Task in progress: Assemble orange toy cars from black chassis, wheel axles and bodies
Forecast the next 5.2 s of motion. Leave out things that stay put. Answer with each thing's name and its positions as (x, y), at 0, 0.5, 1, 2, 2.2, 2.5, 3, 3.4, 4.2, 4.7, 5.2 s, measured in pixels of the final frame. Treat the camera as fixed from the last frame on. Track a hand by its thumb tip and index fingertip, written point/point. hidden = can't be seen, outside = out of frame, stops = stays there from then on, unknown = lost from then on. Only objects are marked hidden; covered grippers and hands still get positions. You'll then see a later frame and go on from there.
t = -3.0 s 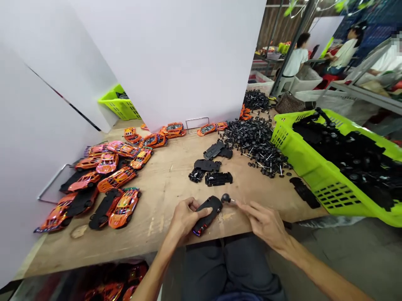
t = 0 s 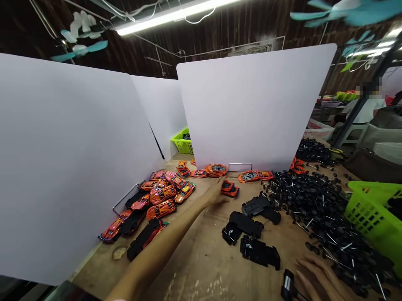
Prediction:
black car chassis: (231, 233) (231, 233) (231, 233) (231, 233) (231, 233) (231, 233) (241, 227) (250, 222) (222, 263) outside (235, 295)
orange car body: (230, 188) (255, 193) stops
black car chassis: (246, 223) (246, 223) (246, 223) (246, 223) (246, 223) (246, 223) (259, 240) (247, 255) stops

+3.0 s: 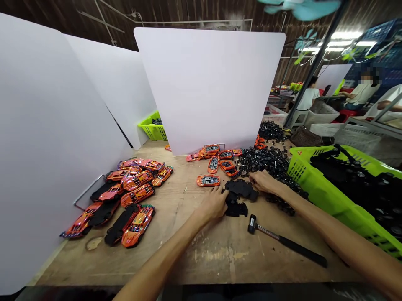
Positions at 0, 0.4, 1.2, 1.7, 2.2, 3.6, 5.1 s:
orange car body: (209, 181) (209, 181) (209, 181) (209, 181) (209, 181) (234, 248) (224, 248)
black car chassis: (216, 195) (223, 188) (202, 220) (214, 242) (216, 238) hidden hidden
black car chassis: (230, 199) (221, 207) stops
left hand: (225, 206)/(231, 195) (221, 191)/(225, 186) (207, 213)/(203, 214) (204, 235)/(202, 235) (210, 232)/(202, 233) unknown
right hand: (253, 181)/(251, 181) (252, 178)/(251, 179) (228, 204)/(225, 202) (213, 228)/(211, 230) (210, 216)/(205, 216) (237, 264)/(230, 237) (226, 263)/(224, 236)

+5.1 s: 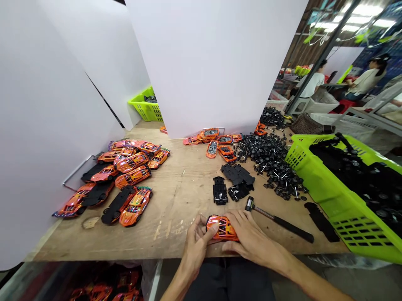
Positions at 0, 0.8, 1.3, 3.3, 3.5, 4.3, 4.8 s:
small black-handled mallet: (276, 220) (276, 220) (276, 220) (276, 220) (270, 216) (252, 228) (251, 224)
orange car body: (222, 227) (232, 228) (242, 227) hidden hidden (213, 251) (213, 251)
left hand: (218, 223)/(210, 224) (234, 237)/(231, 229) (235, 229)/(233, 224) unknown
right hand: (224, 240)/(222, 217) (236, 224)/(235, 222) (235, 229)/(238, 218) (252, 214)/(249, 209) (267, 214)/(267, 210) (254, 228)/(237, 220) (250, 223)/(234, 215)

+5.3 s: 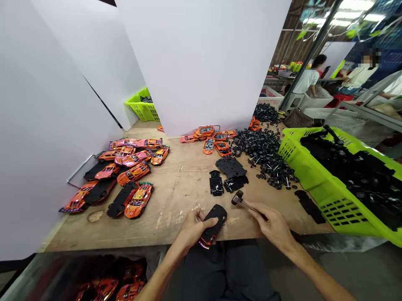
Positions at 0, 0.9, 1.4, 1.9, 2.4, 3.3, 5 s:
small black-handled mallet: (256, 211) (258, 197) stops
orange car body: (210, 234) (217, 215) (218, 211) (214, 208) (194, 196) (120, 163) (120, 163)
black car chassis: (227, 167) (227, 167) (227, 167) (227, 167) (227, 167) hidden (211, 208)
left hand: (219, 218)/(205, 219) (211, 220)/(212, 213) (210, 217)/(209, 213) (208, 213)/(204, 209) (182, 205)/(185, 196) (215, 169)/(219, 156) (207, 202)/(203, 208)
right hand: (252, 214)/(241, 206) (230, 217)/(229, 209) (234, 210)/(232, 202) (229, 209)/(227, 203) (236, 209)/(235, 199) (227, 166)/(225, 166) (204, 223)/(203, 192)

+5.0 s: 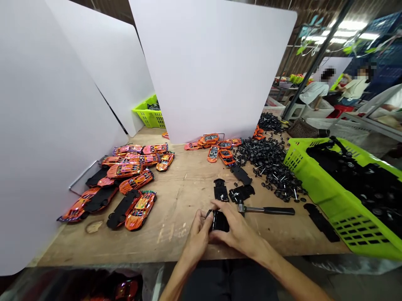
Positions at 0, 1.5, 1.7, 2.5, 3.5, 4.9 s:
orange car body: (226, 155) (244, 205) (220, 229) (216, 227) (231, 230) (230, 227)
left hand: (215, 214)/(209, 220) (203, 212)/(207, 218) (202, 213)/(208, 219) (215, 219)/(206, 226) (236, 242)/(231, 231) (230, 226)/(230, 227)
right hand: (211, 237)/(210, 203) (246, 215)/(241, 200) (222, 241)/(218, 222) (217, 243)/(216, 218) (235, 230)/(234, 225) (235, 227)/(235, 223)

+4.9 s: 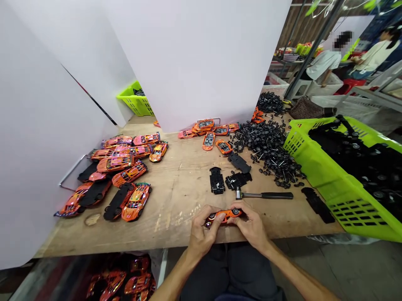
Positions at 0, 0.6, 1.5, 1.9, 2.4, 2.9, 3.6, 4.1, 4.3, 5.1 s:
small black-handled mallet: (264, 195) (264, 195) (265, 221) (256, 243) (258, 234) (261, 204) (259, 197) stops
orange car body: (224, 217) (231, 221) (217, 242) (217, 270) (215, 267) (223, 246) (221, 219) (218, 215) (221, 213) (92, 174)
black car chassis: hidden hidden (220, 251) (219, 251) (217, 249) (220, 243) hidden hidden hidden hidden
left hand: (224, 215)/(224, 216) (230, 235)/(229, 216) (221, 247)/(217, 257) (221, 244)/(218, 254) (219, 241)/(220, 247) (223, 244)/(222, 233) (220, 226)/(219, 216) (217, 221)/(214, 213) (217, 223)/(213, 213) (107, 171)/(92, 165)
right hand: (228, 216)/(229, 212) (234, 201)/(232, 206) (266, 232)/(254, 221) (265, 245)/(244, 239) (263, 237)/(245, 229) (255, 208)/(247, 200) (233, 223)/(234, 213) (231, 218)/(233, 209) (234, 216)/(226, 207) (262, 197)/(260, 191)

